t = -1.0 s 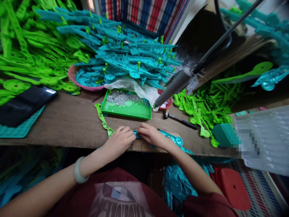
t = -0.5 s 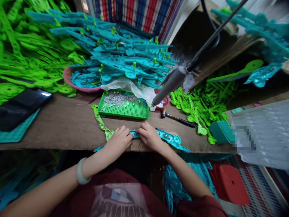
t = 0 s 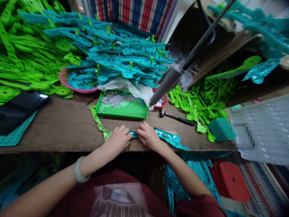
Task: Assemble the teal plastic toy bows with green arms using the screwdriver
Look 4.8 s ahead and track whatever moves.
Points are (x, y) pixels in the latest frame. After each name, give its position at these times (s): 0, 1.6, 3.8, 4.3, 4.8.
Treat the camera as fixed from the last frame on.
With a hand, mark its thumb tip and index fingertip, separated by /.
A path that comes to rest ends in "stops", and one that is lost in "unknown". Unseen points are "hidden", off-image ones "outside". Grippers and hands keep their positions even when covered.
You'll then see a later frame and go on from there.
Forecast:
clear plastic blade: hidden (132, 153) hidden (89, 130) (89, 130)
left hand: (129, 142)/(129, 139) (133, 164)/(138, 156) outside outside outside
right hand: (137, 133)/(136, 135) (138, 180)/(131, 171) unknown

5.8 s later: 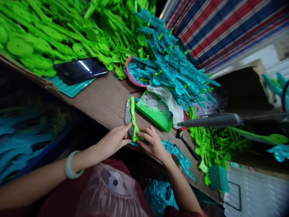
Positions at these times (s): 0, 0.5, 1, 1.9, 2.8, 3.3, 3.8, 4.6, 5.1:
teal toy bow body: (164, 146) (164, 146) (164, 146) (164, 146) (164, 146) (164, 146) (162, 144) (156, 144) (153, 144)
clear plastic blade: (128, 115) (128, 118) (126, 118) (133, 121) stops
green arm cover with round disc: (134, 121) (135, 122) (133, 123) (133, 128) (144, 133) (144, 133) (135, 127) stops
gray electric screwdriver: (212, 122) (212, 122) (212, 122) (212, 122) (217, 119) (206, 115) (188, 104) (196, 99) (154, 92)
left hand: (129, 141)/(135, 126) (130, 146)/(134, 129) (131, 144)/(136, 131) (134, 154)/(138, 142) (155, 117)/(155, 107) (155, 129)/(157, 120) (132, 158)/(145, 150) (139, 151)/(147, 146) (140, 149)/(147, 146)
right hand: (137, 141)/(135, 134) (141, 143)/(137, 134) (140, 144)/(134, 136) (127, 99)/(127, 115) (199, 121)/(199, 114) (189, 111)/(193, 107) (175, 101)/(176, 100) (172, 96)/(170, 92) (133, 93)/(134, 96)

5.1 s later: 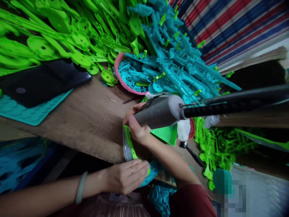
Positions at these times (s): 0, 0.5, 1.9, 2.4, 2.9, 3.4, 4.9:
teal toy bow body: (156, 168) (161, 166) (159, 167) (161, 166) (162, 165) (169, 168) (154, 164)
green arm cover with round disc: (132, 148) (133, 149) (133, 150) (133, 149) (132, 145) (133, 144) (124, 134)
gray electric screwdriver: (157, 112) (200, 119) hidden (197, 120) (239, 216) outside (214, 106)
left hand: (141, 180)/(149, 173) (138, 181)/(149, 173) (138, 180)/(147, 175) (138, 179)/(148, 173) (138, 172)/(148, 169) (140, 174)/(152, 170) (150, 182)/(169, 169)
right hand: (127, 115)/(129, 115) (184, 115)/(186, 110) unknown

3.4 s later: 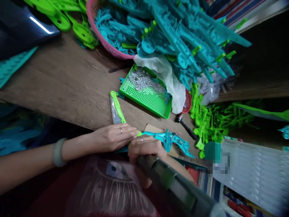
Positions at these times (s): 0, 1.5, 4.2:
teal toy bow body: (160, 138) (135, 129) (136, 118)
green arm cover with round disc: (121, 115) (125, 108) (125, 108)
gray electric screwdriver: (176, 187) (250, 117) (250, 117)
left hand: (129, 141)/(142, 137) (143, 151)/(160, 139) (192, 162)/(181, 163)
right hand: (135, 156)/(134, 154) (177, 140)/(175, 141) unknown

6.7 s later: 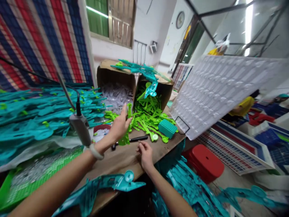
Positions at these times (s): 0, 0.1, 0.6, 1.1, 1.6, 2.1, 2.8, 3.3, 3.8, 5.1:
green ribbed arm with round end: (127, 125) (119, 135) (81, 181) outside outside outside (71, 216) outside (83, 213) (88, 213)
left hand: (130, 117)/(125, 104) (121, 125)/(116, 116) (85, 194)/(94, 181) outside outside outside (78, 210)/(83, 207) (89, 215)/outside (89, 213)/outside (96, 208)/outside
right hand: (137, 144)/(134, 143) (132, 146)/(129, 144) (107, 166)/(99, 165) outside outside (103, 192)/(96, 180) (102, 208)/(103, 212) outside/(86, 213) (95, 193)/(94, 197) (98, 195)/(95, 199)

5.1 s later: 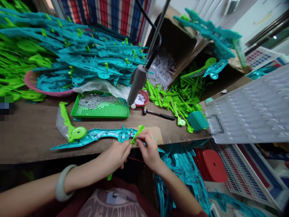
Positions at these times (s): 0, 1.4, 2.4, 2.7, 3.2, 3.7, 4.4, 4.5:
green ribbed arm with round end: (129, 146) (132, 152) (129, 151) (130, 149) (131, 150) (134, 149) (185, 130) (183, 118)
left hand: (133, 147)/(128, 154) (136, 149)/(132, 159) unknown
right hand: (138, 140)/(136, 141) (138, 144)/(136, 143) (136, 145)/(134, 145) (137, 143)/(134, 143) (137, 143)/(135, 144) (138, 142)/(140, 139) (189, 137)/(193, 134) (194, 123)/(193, 123)

